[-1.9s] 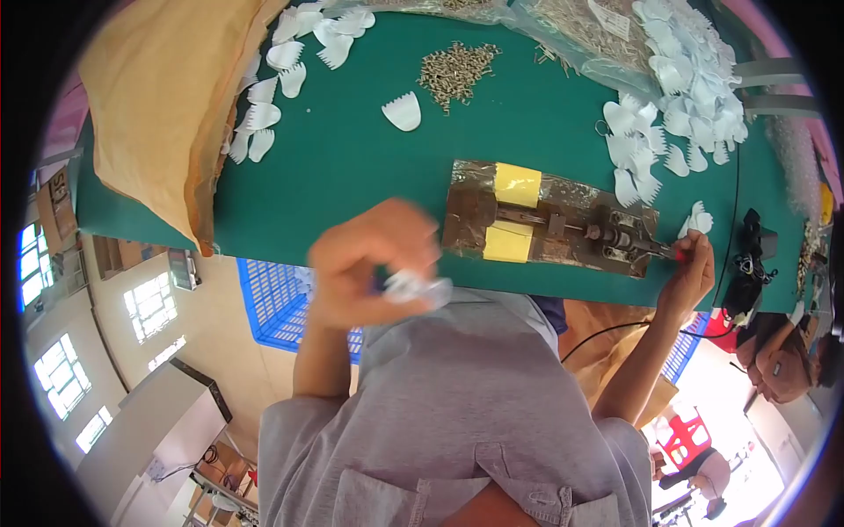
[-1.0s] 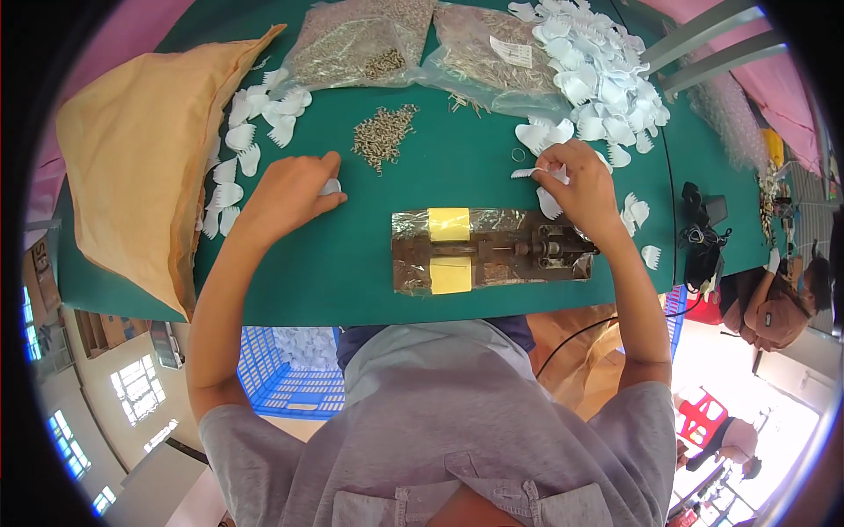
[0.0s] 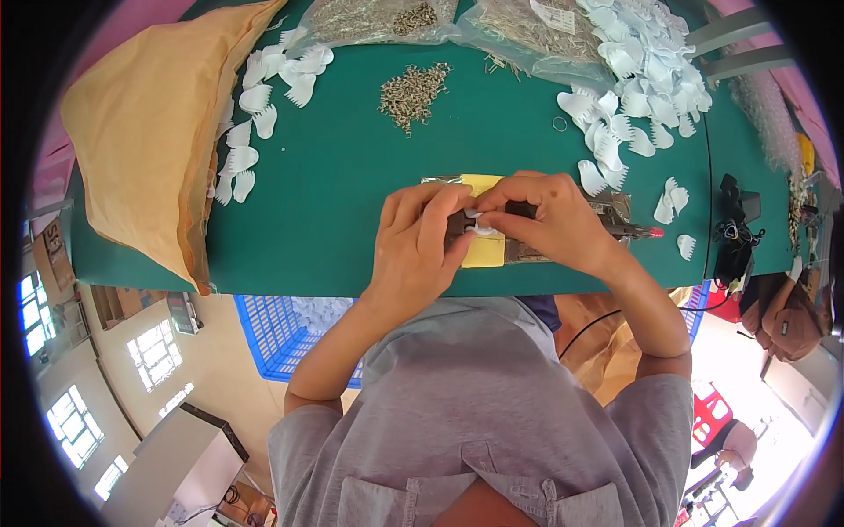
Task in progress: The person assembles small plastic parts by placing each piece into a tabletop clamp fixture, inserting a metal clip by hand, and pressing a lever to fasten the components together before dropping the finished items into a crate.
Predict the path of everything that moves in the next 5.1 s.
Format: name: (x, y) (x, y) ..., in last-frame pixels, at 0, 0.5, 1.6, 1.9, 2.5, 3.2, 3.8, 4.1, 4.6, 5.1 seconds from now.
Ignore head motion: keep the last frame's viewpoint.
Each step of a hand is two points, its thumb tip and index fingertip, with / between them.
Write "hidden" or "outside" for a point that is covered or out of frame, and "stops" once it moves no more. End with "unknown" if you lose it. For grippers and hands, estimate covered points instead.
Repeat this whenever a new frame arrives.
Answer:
white toothed clip half: (473, 212) (483, 212) stops
small metal spring: hidden hidden hidden hidden hidden (445, 140) (469, 161) (488, 211) (484, 218) (481, 219)
left hand: (462, 234)/(466, 187) (474, 235)/(478, 183) (484, 233)/(488, 210) stops
right hand: (490, 223)/(485, 210) (504, 237)/(506, 232) (510, 107)/(513, 98) (515, 218)/(516, 206) (496, 152)/(492, 134) (459, 134)/(450, 124) (478, 158)/(475, 155) (497, 208)/(498, 202) (495, 221)/(497, 215) (489, 218)/(497, 196)

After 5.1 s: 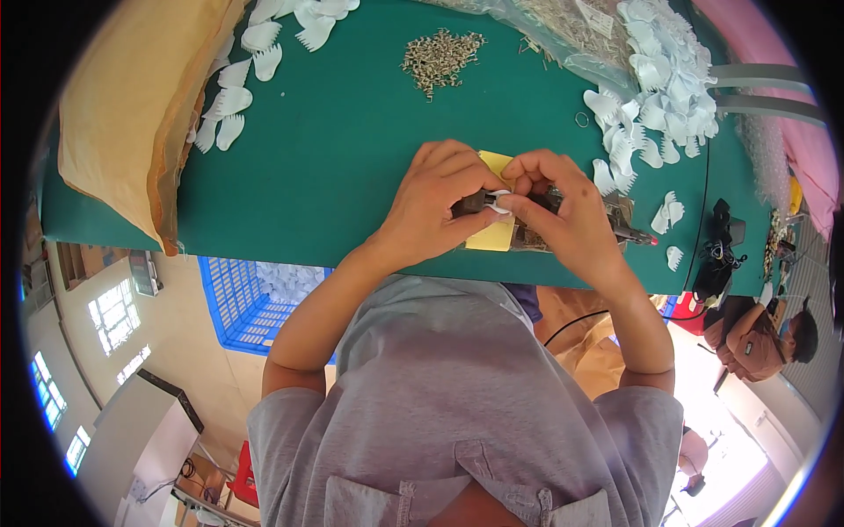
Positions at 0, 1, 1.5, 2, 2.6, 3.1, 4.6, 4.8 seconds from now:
white toothed clip half: (498, 208) (485, 208) (346, 314) hidden hidden hidden hidden hidden
white toothed clip half: (500, 194) (486, 197) (344, 303) hidden hidden hidden hidden hidden
white toothed clip half: hidden hidden hidden hidden (500, 258) (497, 214) stops
white toothed clip half: hidden hidden hidden hidden hidden (501, 170) (496, 198) (498, 196)
left hand: (492, 218)/(495, 194) (499, 218)/(484, 198) (360, 325)/(358, 287) (305, 36)/(304, 25) (469, 266)/(494, 247) (473, 221)/(491, 201) (486, 219)/(488, 192) (488, 219)/(490, 193)
right hand: (502, 201)/(513, 180) (693, 222)/(665, 212) (683, 228)/(668, 225) (669, 210)/(664, 206) (593, 94)/(592, 83) (512, 168)/(502, 154) (521, 53)/(520, 48) (516, 49)/(518, 42)

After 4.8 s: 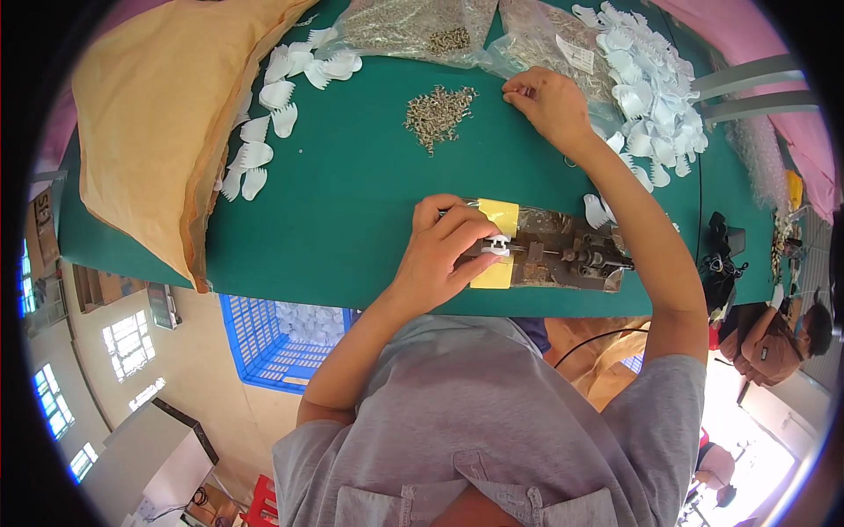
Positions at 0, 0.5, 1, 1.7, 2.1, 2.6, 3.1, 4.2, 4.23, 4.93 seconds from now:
thin metal pin: hidden (515, 162) (516, 246) stops
small metal spring: hidden hidden hidden hidden hidden (493, 170) (497, 167) (499, 243) stops
right hand: (509, 95)/(510, 88) (526, 167)/(530, 163) (533, 249)/(529, 242) (481, 151)/(477, 140) (485, 154)/(486, 149) (505, 170)/(494, 160) (507, 164)/(506, 158) (510, 246)/(508, 241) (510, 247)/(508, 241) (508, 241)/(508, 215)

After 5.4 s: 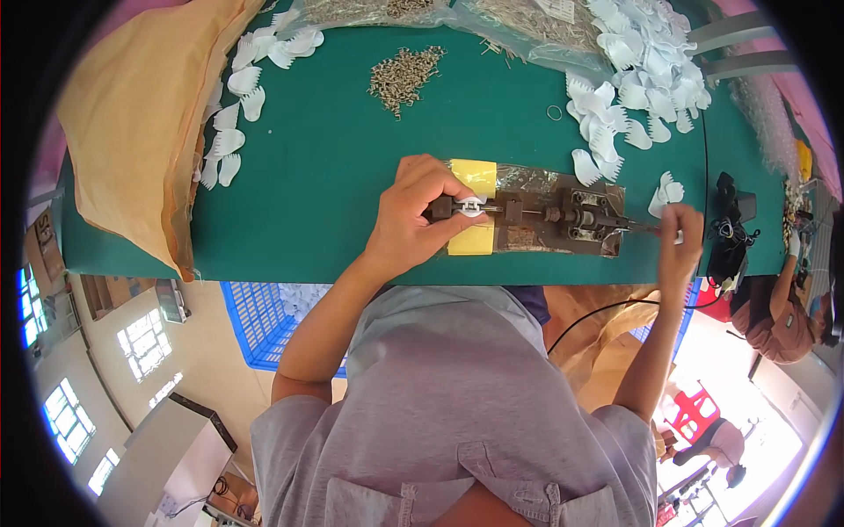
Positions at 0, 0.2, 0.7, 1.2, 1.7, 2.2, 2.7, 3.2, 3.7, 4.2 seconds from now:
red-handled clamp lever: (654, 231) (683, 245) (672, 238) (670, 236) (659, 232) (644, 227) stops
white toothed clip half: (470, 212) (482, 211) (449, 247) hidden hidden hidden hidden hidden hidden hidden
white toothed clip half: (470, 202) (482, 201) (444, 235) hidden hidden hidden hidden hidden hidden hidden
white toothed clip half: hidden hidden hidden (286, 53) (327, 54) (411, 134) (485, 218) (464, 219) (480, 216) (476, 210)
white toothed clip half: (585, 167) (585, 167) (585, 167) (585, 167) (585, 167) (597, 175) (604, 173) (491, 181) (476, 203) (475, 197)
left hand: (475, 217)/(464, 199) (492, 221)/(473, 200) (461, 260)/(441, 229) (285, 65)/(281, 44) (311, 68)/(329, 50) (463, 229)/(487, 220) (472, 220)/(480, 207) (467, 239)/(474, 222) (473, 225)/(454, 172) (471, 224)/(461, 177)
right hand: (669, 210)/(662, 214) (727, 227)/(709, 233) (697, 202)/(667, 204) (693, 222)/(680, 222) (616, 186)/(610, 161) (600, 176)/(586, 160) (608, 184)/(600, 166) (514, 181)/(498, 167) (498, 208)/(482, 192) (495, 217)/(499, 195)

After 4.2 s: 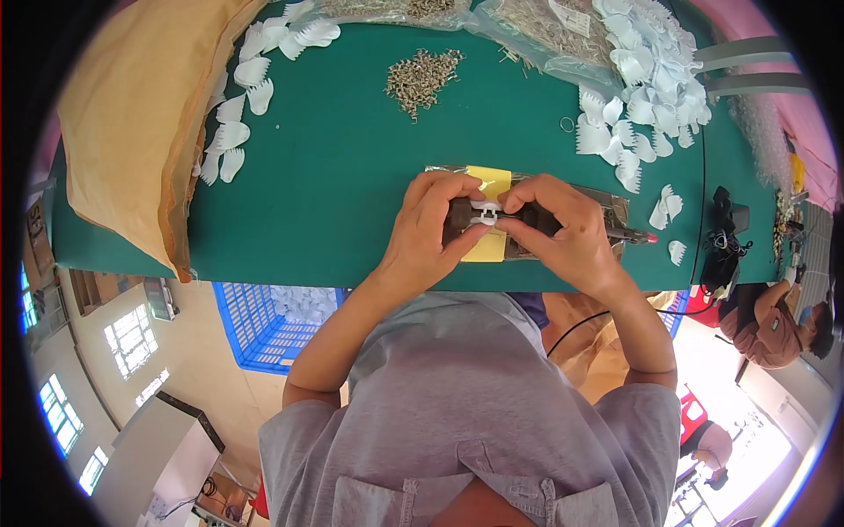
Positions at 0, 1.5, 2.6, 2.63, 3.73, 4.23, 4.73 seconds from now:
left hand: (478, 233)/(472, 187) (480, 229)/(481, 207) stops
right hand: (504, 227)/(509, 206) (514, 214)/(518, 204) (424, 131)/(419, 120) (424, 130)/(420, 119) (504, 219)/(500, 212) (505, 222)/(508, 217) (496, 218)/(505, 200)

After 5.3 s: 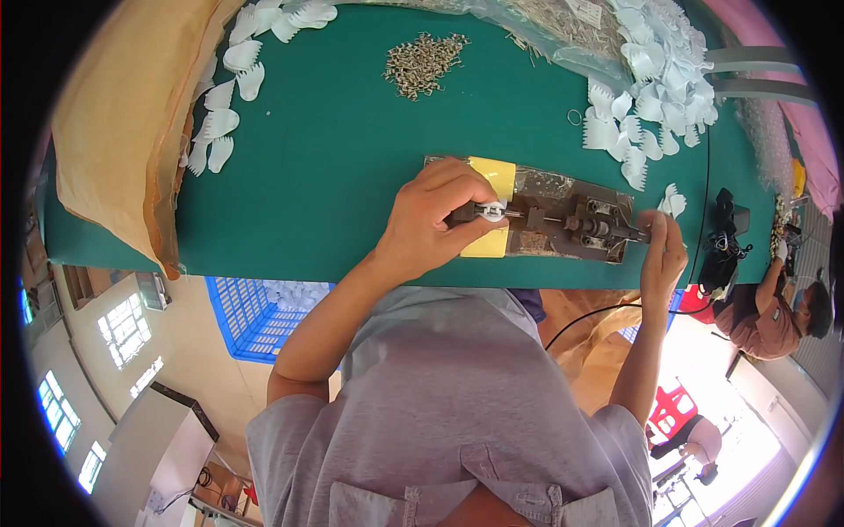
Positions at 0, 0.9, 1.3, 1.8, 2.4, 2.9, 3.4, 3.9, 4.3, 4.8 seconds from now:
white toothed clip half: (492, 216) (392, 317) hidden hidden hidden hidden hidden hidden hidden hidden
white toothed clip half: (492, 207) (384, 303) hidden hidden hidden hidden hidden hidden hidden hidden
white toothed clip half: hidden hidden hidden (419, 210) (458, 213) (485, 215) stops
white toothed clip half: hidden hidden hidden (593, 132) (483, 188) (487, 199) stops
thin metal pin: hidden hidden hidden hidden hidden hidden hidden hidden (526, 68) (555, 79)
left hand: (492, 223)/(485, 203) (397, 320)/(392, 287) (250, 108)/(247, 82) (397, 210)/(405, 191) (470, 232)/(486, 207) (473, 222)/(485, 164) (474, 217)/(485, 164) (475, 223)/(478, 180) stops
right hand: (649, 215)/(646, 214) (697, 212)/(692, 220) (685, 210)/(677, 214) (610, 149)/(599, 130) (497, 199)/(481, 177) (505, 219)/(517, 210) (505, 203)/(505, 195) (537, 74)/(542, 70) (528, 81)/(538, 78) (553, 93)/(556, 88)

